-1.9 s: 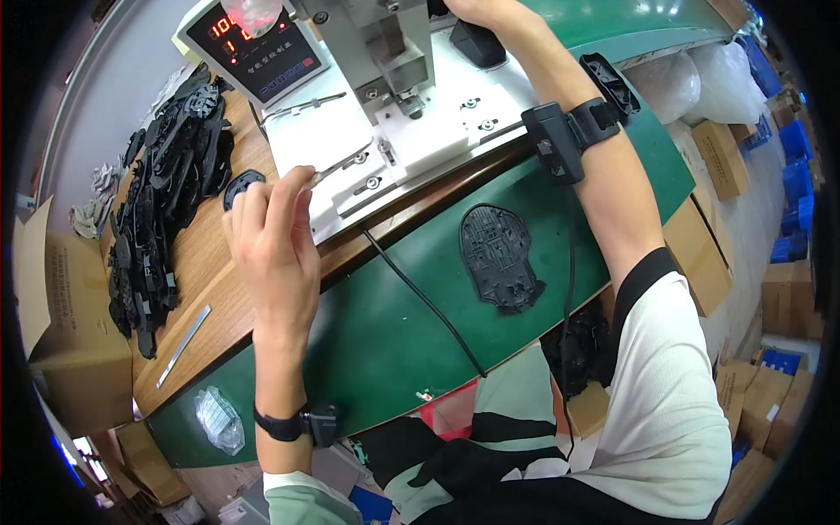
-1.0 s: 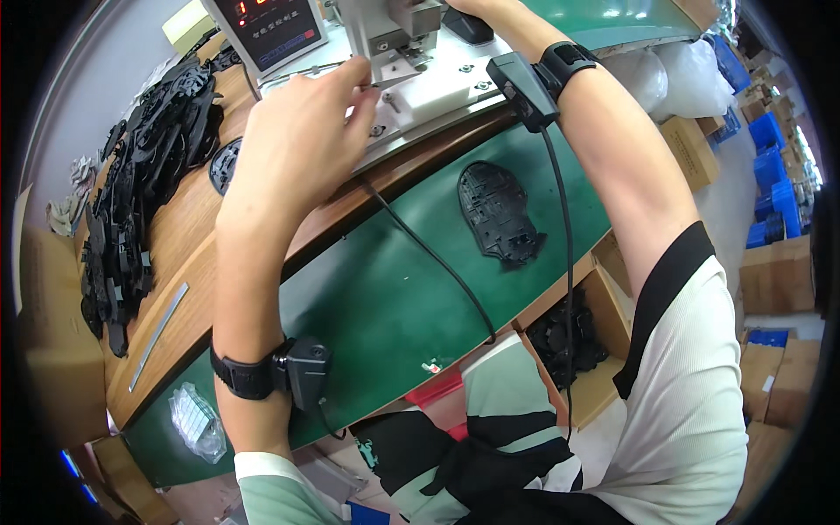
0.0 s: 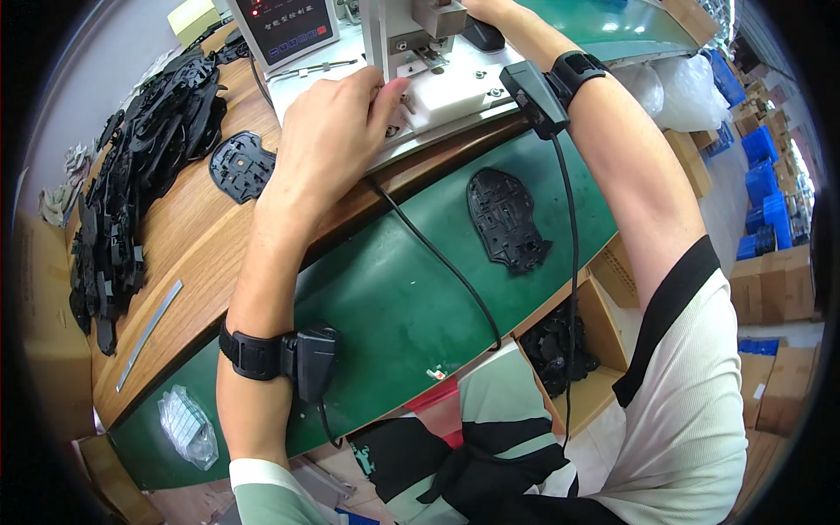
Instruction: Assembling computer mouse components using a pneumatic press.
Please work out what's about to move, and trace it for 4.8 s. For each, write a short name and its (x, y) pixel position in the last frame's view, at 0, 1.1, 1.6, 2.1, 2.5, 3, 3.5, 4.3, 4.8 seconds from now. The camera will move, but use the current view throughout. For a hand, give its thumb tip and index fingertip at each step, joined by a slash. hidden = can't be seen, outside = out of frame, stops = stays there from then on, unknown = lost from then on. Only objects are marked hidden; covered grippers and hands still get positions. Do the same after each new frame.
craft knife with pale handle: (412, 75) (413, 77) (286, 42) (252, 51) (218, 47) (272, 35) (221, 50) (185, 153) (177, 208)
short thin dark metal strip: (312, 68) (312, 68) (312, 68) (312, 68) (327, 69) (376, 80) (304, 74) (296, 79) (292, 83)
left hand: (405, 83)/(376, 103) (404, 87)/(371, 100) (285, 76)/(273, 60) (258, 80)/(240, 88) (272, 68)/(230, 77) (330, 79)/(278, 73) (267, 74)/(228, 84) (311, 69)/(291, 60) (186, 228)/(165, 207)
right hand: outside outside outside outside outside outside outside (524, 73)/(505, 41) (488, 275)/(460, 227)

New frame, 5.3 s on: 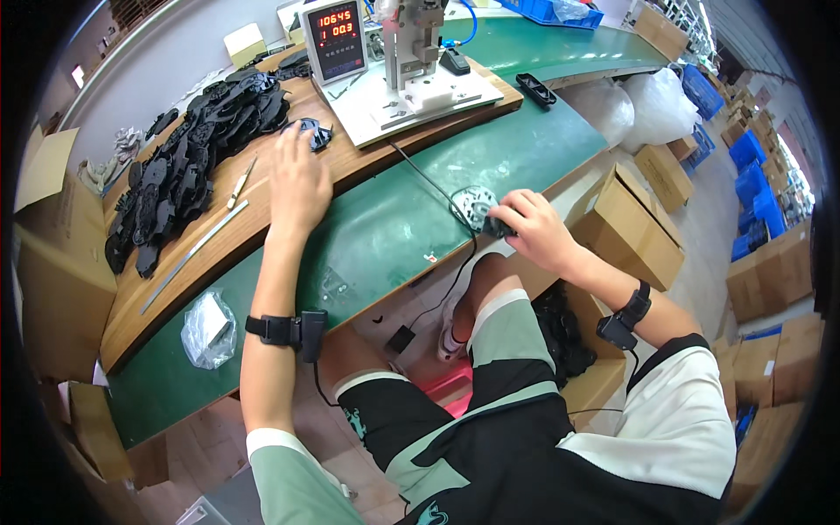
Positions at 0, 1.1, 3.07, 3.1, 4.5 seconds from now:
black plastic mouse base: (480, 211) (435, 92) (435, 94) (435, 93) (455, 170)
black plastic mouse base: (311, 134) (319, 140) (323, 148) (323, 147) (335, 139)
left hand: (318, 158)/(306, 130) (343, 173)/(330, 149) (330, 174)/(326, 150) (331, 174)/(326, 150) (344, 181)/(340, 157)
right hand: (512, 234)/(494, 214) (453, 104)/(433, 92) (456, 110)/(437, 96) (456, 110)/(437, 96) (464, 183)/(461, 171)

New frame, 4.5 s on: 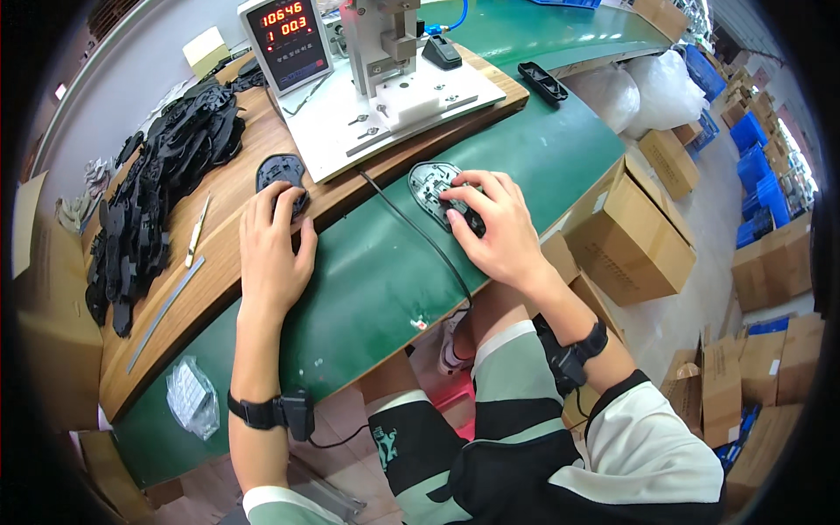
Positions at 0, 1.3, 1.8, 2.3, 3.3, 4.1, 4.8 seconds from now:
long ribbed metal strip: (164, 312) (164, 312) (164, 312) (164, 312) (175, 293) (174, 352) (98, 310)
left hand: (305, 222)/(297, 193) (295, 212)/(286, 189) (298, 208)/(287, 187) (298, 204)/(288, 180) (142, 365)/(135, 359) (131, 425)/(118, 416) unknown
right hand: (455, 214)/(451, 198) (395, 82)/(409, 80) (391, 75)/(405, 72) (561, 189)/(557, 197) (370, 457)/(347, 447) (204, 349)/(190, 334) (154, 301)/(147, 281)

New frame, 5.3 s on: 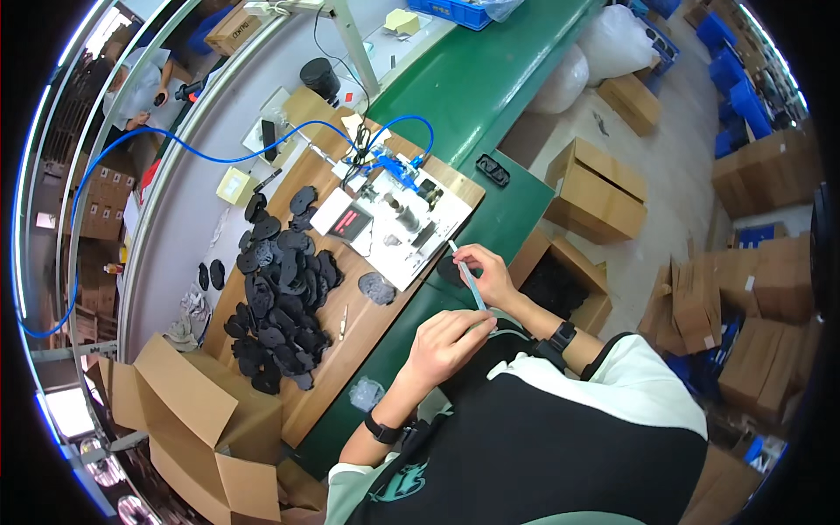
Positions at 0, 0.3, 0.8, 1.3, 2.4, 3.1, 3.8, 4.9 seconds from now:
long ribbed metal strip: (471, 282) (478, 230) (471, 210) (474, 205) (482, 212) (471, 213) (468, 221) (332, 334)
left hand: (483, 333)/(490, 321) (506, 265)/(509, 247) (497, 219)/(494, 207) (505, 217)/(502, 207) (505, 227)/(507, 207) (489, 225)/(495, 203) (478, 239)/(485, 222) (297, 349)/(292, 332)
right hand: (460, 270)/(457, 257) (460, 223)/(461, 214) (448, 205)/(448, 198) (455, 204)/(453, 198) (459, 204)/(461, 201) (449, 208)/(452, 202) (459, 227)/(461, 216) (430, 326)/(433, 316)

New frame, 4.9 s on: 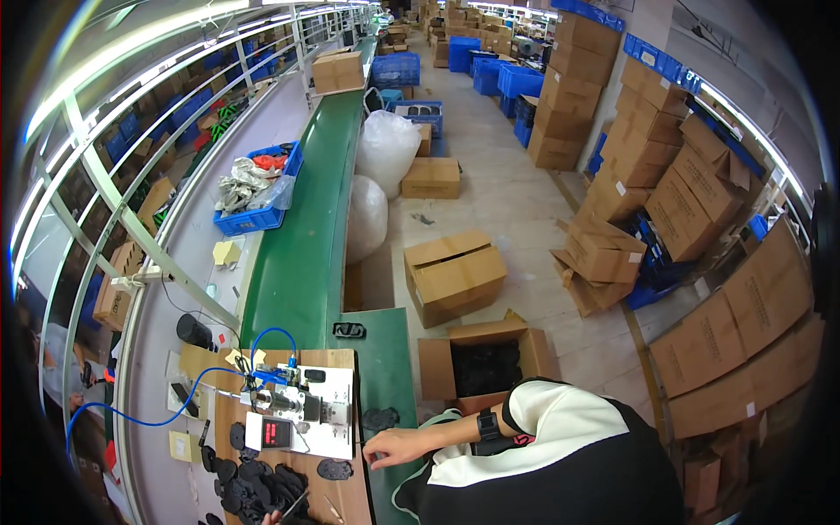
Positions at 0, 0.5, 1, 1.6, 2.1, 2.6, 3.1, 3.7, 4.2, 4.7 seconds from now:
long ribbed metal strip: (291, 508) (216, 516) (203, 460) (228, 437) (226, 433) (264, 426) (277, 415) stops
left hand: outside/(264, 518) (207, 520)/(195, 510) (210, 454)/(201, 448) (243, 430)/(228, 425) (242, 425)/(226, 421) (277, 422)/(264, 409) (287, 420)/(278, 404) stops
right hand: (374, 470)/(372, 463) (398, 423)/(400, 420) (398, 389)/(406, 388) (402, 392)/(409, 395) (404, 393)/(412, 395) stops

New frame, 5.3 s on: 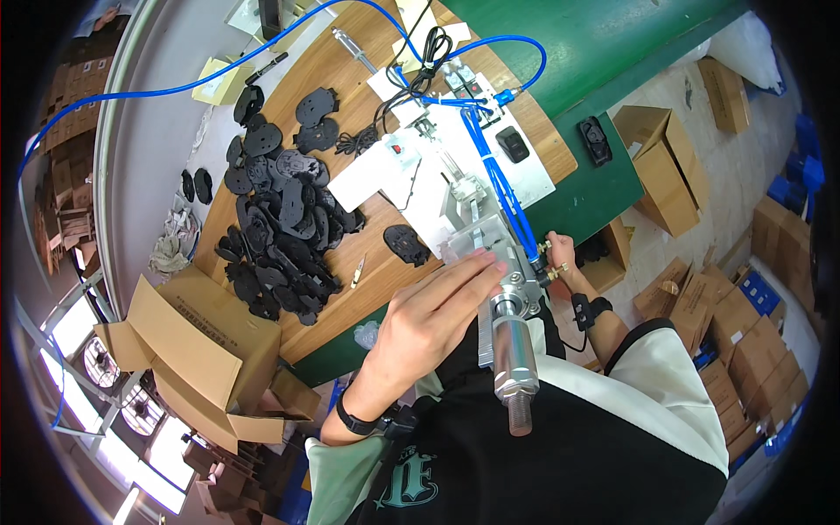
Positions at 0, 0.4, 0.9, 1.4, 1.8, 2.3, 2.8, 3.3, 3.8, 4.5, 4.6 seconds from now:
long ribbed metal strip: (484, 302) (491, 304) (483, 304) (483, 302) (482, 302) (483, 284) (479, 288) (475, 294) stops
left hand: (485, 296)/(498, 267) (483, 300)/(499, 272) (484, 302)/(496, 271) (484, 297)/(496, 267) (483, 300)/(497, 268) (478, 295)/(496, 260) (438, 440)/(462, 388) outside outside outside outside
right hand: (548, 230)/(552, 248) (548, 230)/(552, 248) (547, 230)/(552, 248) (548, 230)/(552, 247) (548, 230)/(551, 248) (547, 230)/(552, 247) (548, 225)/(552, 241) (543, 227)/(549, 240) (524, 286)/(522, 291) (509, 300)/(506, 304) (506, 303)/(506, 308)

